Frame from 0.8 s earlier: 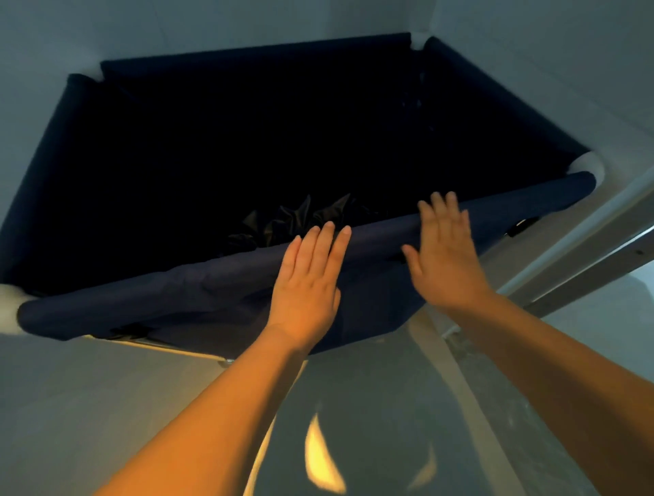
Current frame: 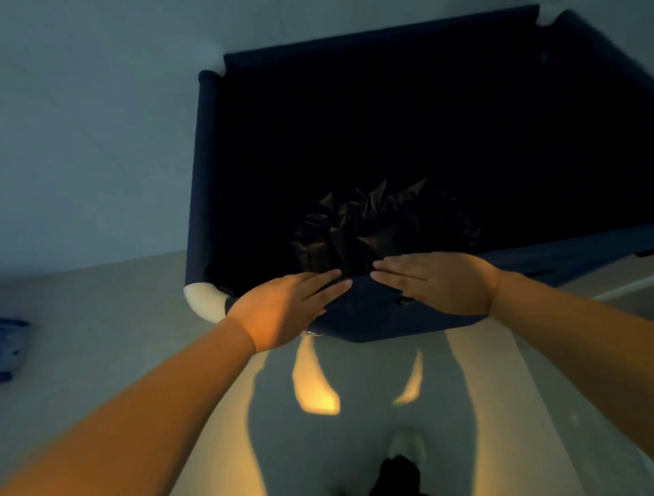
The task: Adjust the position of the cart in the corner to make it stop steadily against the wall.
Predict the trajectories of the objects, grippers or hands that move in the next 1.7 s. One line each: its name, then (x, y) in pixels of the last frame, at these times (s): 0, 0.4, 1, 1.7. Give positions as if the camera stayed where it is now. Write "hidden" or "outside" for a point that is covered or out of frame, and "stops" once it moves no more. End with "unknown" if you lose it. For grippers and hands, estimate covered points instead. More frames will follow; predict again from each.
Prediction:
navy blue fabric cart: (419, 174) (431, 145) stops

